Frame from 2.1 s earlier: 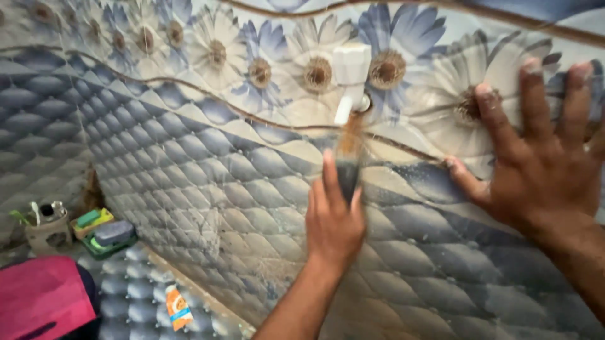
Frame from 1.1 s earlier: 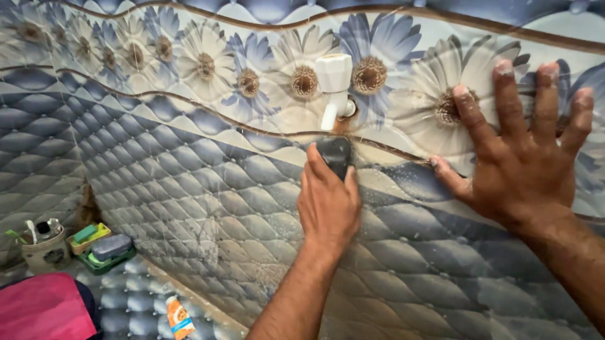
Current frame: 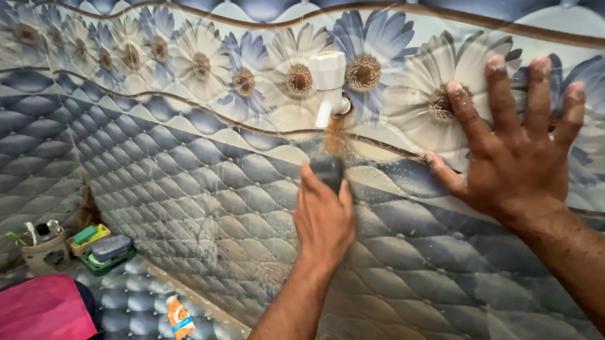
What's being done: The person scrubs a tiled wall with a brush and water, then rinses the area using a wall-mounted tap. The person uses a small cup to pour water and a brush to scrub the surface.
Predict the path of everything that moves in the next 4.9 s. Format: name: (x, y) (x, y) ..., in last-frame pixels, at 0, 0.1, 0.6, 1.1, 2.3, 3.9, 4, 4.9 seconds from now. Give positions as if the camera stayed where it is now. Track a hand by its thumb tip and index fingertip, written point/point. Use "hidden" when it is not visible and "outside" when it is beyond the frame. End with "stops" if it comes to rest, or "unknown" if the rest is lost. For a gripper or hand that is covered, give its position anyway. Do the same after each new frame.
dark scrub brush with white bristles: (326, 175) (322, 169) (325, 187) (366, 248) (263, 249) (317, 299) (341, 306) (283, 292)
left hand: (344, 186)/(304, 166) (340, 185)/(301, 164) (338, 203)/(301, 179) (378, 260)/(340, 236) (262, 243)/(248, 267) (299, 279)/(290, 304) (320, 282)/(310, 306) (288, 287)/(283, 312)
right hand: (428, 160)/(451, 88) (430, 159)/(455, 91) (426, 161)/(450, 91) (426, 162)/(452, 94) (437, 160)/(459, 99) (423, 152)/(439, 98) unknown

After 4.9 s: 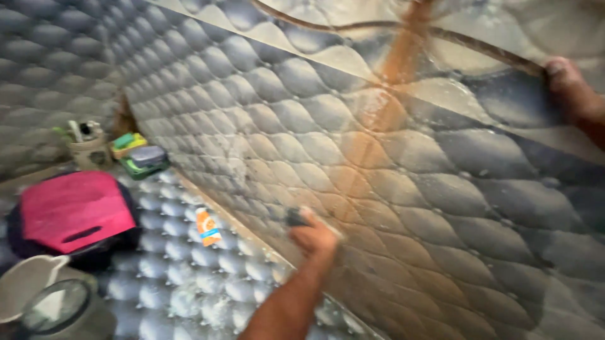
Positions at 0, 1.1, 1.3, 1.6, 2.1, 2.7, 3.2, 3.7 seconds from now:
dark scrub brush with white bristles: (308, 222) (371, 278) (330, 253) (325, 257) (293, 227) (306, 231) hidden hidden
left hand: (314, 218)/(305, 240) (358, 261)/(354, 282) (333, 241)/(328, 261) (317, 245)/(319, 263) (291, 217)/(288, 240) (317, 225)/(314, 246) unknown
right hand: (520, 88)/(573, 5) (527, 100)/(574, 24) (526, 104)/(568, 34) (544, 111)/(590, 42) (552, 114)/(598, 46) (544, 111)/(589, 42) (547, 109)/(593, 40) (541, 116)/(585, 52)

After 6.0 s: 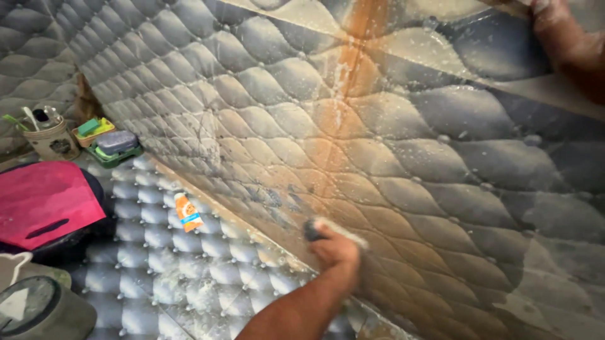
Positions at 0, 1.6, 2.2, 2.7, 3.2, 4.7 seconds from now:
dark scrub brush with white bristles: (331, 235) (289, 180) (304, 172) (284, 211) (291, 179) (294, 173)
left hand: (326, 223)/(324, 246) (276, 165)/(262, 200) (300, 163)/(288, 191) (279, 197)/(276, 224) (293, 171)/(277, 198) (294, 163)/(279, 193)
right hand: (520, 69)/outside (510, 70)/outside (509, 59)/outside (452, 34)/outside unknown

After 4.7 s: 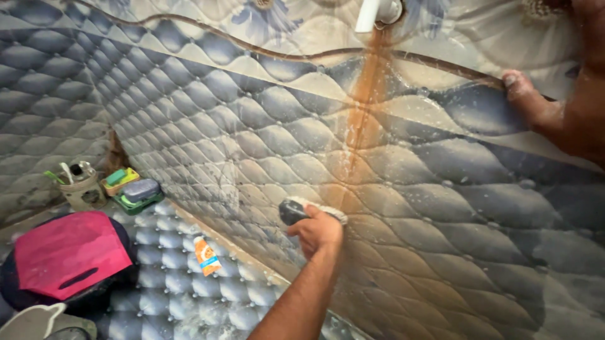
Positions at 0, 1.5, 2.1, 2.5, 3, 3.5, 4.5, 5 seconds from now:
dark scrub brush with white bristles: (308, 212) (286, 225) (305, 225) (307, 255) (294, 241) (284, 215) (288, 261) (314, 250)
left hand: (308, 204)/(294, 233) (286, 218)/(275, 244) (309, 223)/(291, 246) (300, 243)/(295, 270) (296, 233)/(282, 258) (283, 208)/(267, 232) (281, 248)/(272, 274) (314, 242)/(300, 269)
right hand: (512, 72)/(546, 1) (514, 72)/(541, 13) (514, 76)/(535, 50) (516, 78)/(548, 53) (515, 81)/(542, 55) (503, 83)/(522, 68) (507, 90)/(533, 75) (504, 91)/(529, 79)

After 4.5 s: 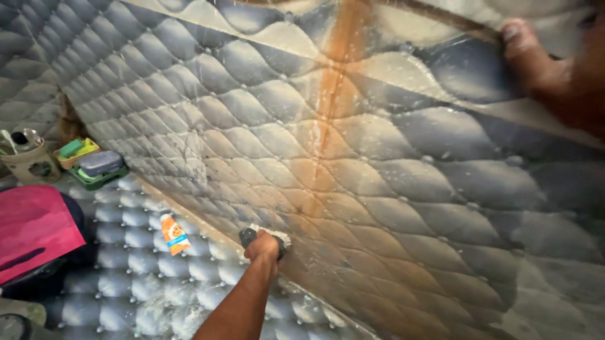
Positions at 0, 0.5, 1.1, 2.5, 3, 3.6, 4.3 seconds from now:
dark scrub brush with white bristles: (263, 240) (290, 229) (302, 217) (272, 214) (238, 198) (247, 193) (244, 188)
left hand: (256, 226)/(247, 252) (290, 221)/(275, 249) (305, 213)/(288, 236) (266, 202)/(245, 229) (240, 188)/(219, 212) (248, 183)/(226, 207) (240, 178)/(224, 208)
right hand: (508, 54)/(540, 37) (503, 57)/(533, 43) (498, 63)/(529, 52) (517, 36)/outside (526, 39)/(552, 13) (510, 58)/(522, 28) (522, 38)/outside

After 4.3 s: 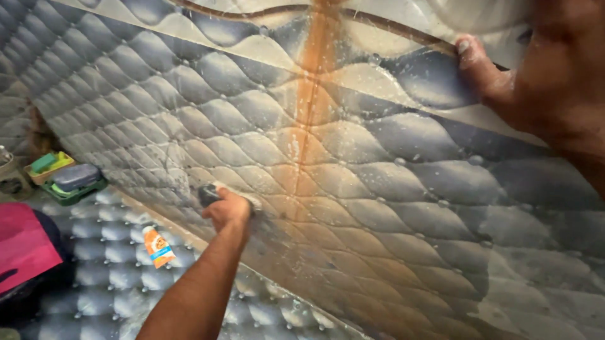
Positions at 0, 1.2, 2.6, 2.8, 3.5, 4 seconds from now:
dark scrub brush with white bristles: (227, 198) (268, 210) (290, 242) (243, 228) (250, 232) (295, 216)
left hand: (223, 188)/(208, 220) (255, 200)/(244, 231) (282, 231)/(270, 258) (237, 217)/(224, 247) (250, 220)/(243, 245) (279, 207)/(280, 233)
right hand: (473, 53)/(508, 0) (489, 46)/outside (480, 53)/(504, 14) (487, 61)/(505, 34) (475, 52)/(504, 32) (467, 54)/(498, 20)

